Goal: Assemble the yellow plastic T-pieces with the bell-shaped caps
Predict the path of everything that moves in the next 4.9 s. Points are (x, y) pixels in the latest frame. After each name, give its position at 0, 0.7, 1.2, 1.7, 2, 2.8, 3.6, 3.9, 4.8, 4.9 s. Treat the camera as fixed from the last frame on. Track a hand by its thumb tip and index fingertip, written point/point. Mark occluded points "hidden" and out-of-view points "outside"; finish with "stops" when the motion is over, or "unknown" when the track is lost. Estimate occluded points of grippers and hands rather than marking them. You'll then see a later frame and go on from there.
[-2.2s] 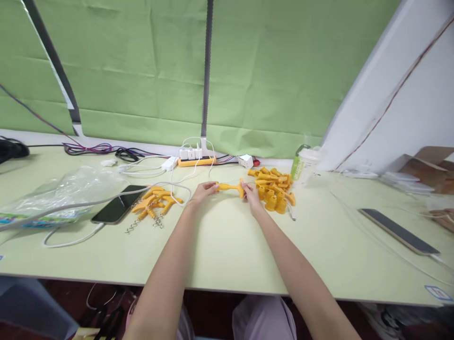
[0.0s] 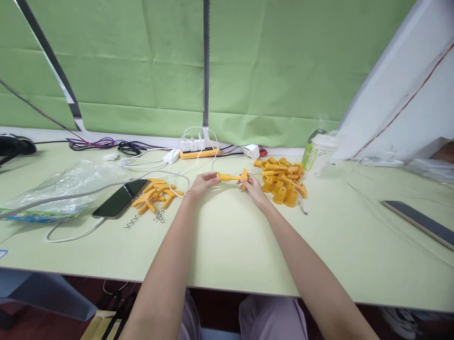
yellow T-handle corkscrew: (242, 178) (242, 177) (243, 178) (243, 177) (243, 177) (303, 163) hidden hidden hidden hidden
yellow T-handle corkscrew: hidden hidden hidden hidden hidden hidden (174, 196) (180, 191) (240, 175) (244, 175)
yellow bell-shaped cap: hidden hidden hidden hidden hidden (279, 197) (274, 200) (233, 182) (247, 203) (247, 203)
left hand: (223, 179)/(220, 175) (222, 178)/(220, 174) (224, 181)/(221, 175) (221, 173)/(220, 179) (222, 173)/(221, 180) (221, 178)/(220, 179) (163, 205)/(170, 193) (176, 201)/(175, 194) (237, 180)/(237, 177) (237, 177)/(240, 175)
right hand: (240, 179)/(240, 176) (238, 182)/(240, 176) (245, 174)/(240, 176) (245, 174)/(242, 177) (246, 173)/(242, 177) (306, 156)/(315, 156) (278, 195)/(276, 191) (237, 184)/(237, 177) (242, 177)/(243, 173) (243, 176)/(244, 175)

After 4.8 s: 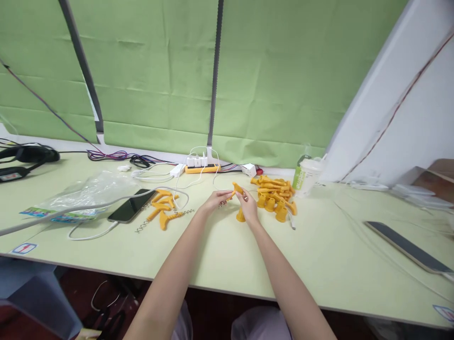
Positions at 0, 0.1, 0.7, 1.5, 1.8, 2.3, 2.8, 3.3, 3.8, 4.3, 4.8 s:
yellow T-handle corkscrew: (237, 190) (240, 190) (259, 185) (251, 189) (249, 188) (242, 190) (238, 191) (239, 194) (242, 197) (242, 198) (244, 193)
yellow bell-shaped cap: (240, 215) (240, 215) (242, 207) (222, 190) (225, 191) (222, 190) (219, 189) (222, 191) stops
left hand: (234, 194)/(235, 192) (234, 192)/(237, 190) (249, 214)/(246, 211) (224, 190)/(221, 188) (226, 193)/(223, 187) (222, 188)/(221, 185) (216, 188)/(214, 186) (220, 191)/(217, 183) (223, 195)/(221, 186) stops
right hand: (238, 192)/(240, 189) (240, 191)/(241, 190) (260, 187)/(258, 192) (253, 188)/(253, 192) (249, 188)/(249, 192) (243, 190)/(243, 186) (235, 196)/(237, 189) (241, 191)/(239, 191) (243, 191)/(244, 191) (246, 194)/(240, 190) (242, 194)/(241, 198)

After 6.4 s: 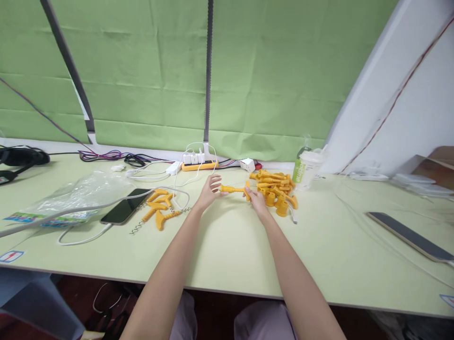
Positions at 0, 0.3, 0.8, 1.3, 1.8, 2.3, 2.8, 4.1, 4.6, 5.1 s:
left hand: (226, 190)/(222, 180) (225, 189)/(223, 190) (226, 193)/(223, 185) (225, 193)/(222, 188) (224, 192)/(221, 186) (222, 191)/(220, 187) (222, 190)/(220, 186) (223, 190)/(222, 188) (215, 181)/(215, 180) (200, 196)/(199, 186)
right hand: (245, 186)/(243, 197) (244, 187)/(242, 197) (247, 185)/(242, 196) (245, 186)/(241, 197) (243, 187)/(238, 196) (240, 191)/(238, 196) (239, 192)/(239, 195) (237, 195)/(240, 196) (244, 184)/(241, 189) unknown

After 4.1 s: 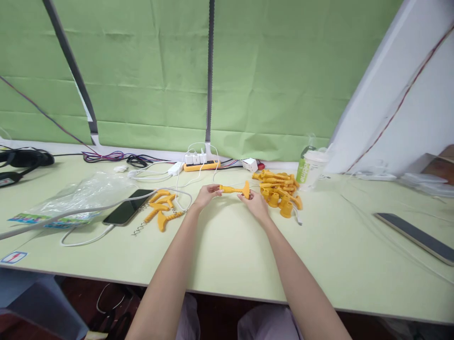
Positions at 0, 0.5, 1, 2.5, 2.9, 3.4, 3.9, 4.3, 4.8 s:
yellow T-handle corkscrew: (165, 220) (165, 220) (165, 220) (214, 202) (222, 194) (246, 182) (257, 180) (244, 193) (245, 193)
yellow bell-shaped cap: hidden hidden hidden (229, 208) (233, 209) (247, 200) (223, 183) (214, 180) (213, 179)
left hand: (225, 191)/(224, 188) (218, 182)/(217, 181) (202, 197)/(201, 186) (218, 176)/(213, 173) (216, 176)/(218, 176) (250, 203)/(249, 201) (219, 182)/(220, 179) (208, 177)/(210, 176) (206, 177)/(208, 177)
right hand: (239, 195)/(243, 197) (247, 184)/(244, 190) unknown

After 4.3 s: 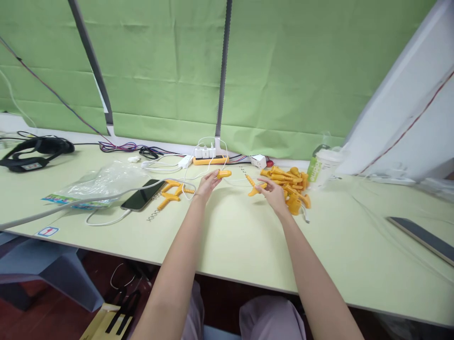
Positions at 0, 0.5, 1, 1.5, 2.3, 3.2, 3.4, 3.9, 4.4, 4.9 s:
yellow bell-shaped cap: (224, 174) (223, 172) (228, 176) (240, 186) (237, 182) stops
left hand: (219, 170)/(220, 170) (217, 170)/(218, 170) (223, 174)/(224, 172) (237, 186)/(238, 182) (233, 185)/(234, 177) (236, 187)/(235, 174) (237, 188)/(236, 179) (238, 185)/(237, 177) (238, 190)/(239, 181) (234, 178)/(235, 184)
right hand: (256, 185)/(258, 180) (256, 185)/(257, 180) (261, 185)/(261, 178) (262, 182)/(267, 185) (259, 184)/(260, 189) (260, 183)/(258, 189) stops

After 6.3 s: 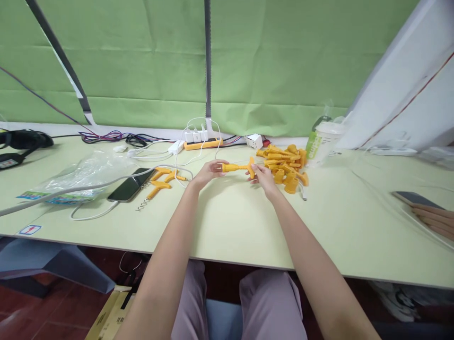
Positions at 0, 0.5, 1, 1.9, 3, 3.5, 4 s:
left hand: (228, 176)/(229, 165) (226, 175)/(228, 164) (225, 175)/(227, 163) (225, 173)/(227, 161) (222, 172)/(223, 158) (189, 173)/(189, 167) (186, 176)/(189, 174)
right hand: (251, 164)/(249, 169) (247, 171)/(249, 172) (247, 173)/(249, 173) (242, 173)/(246, 171) (251, 165)/(251, 163) (300, 152)/(291, 147) (283, 178)/(280, 171)

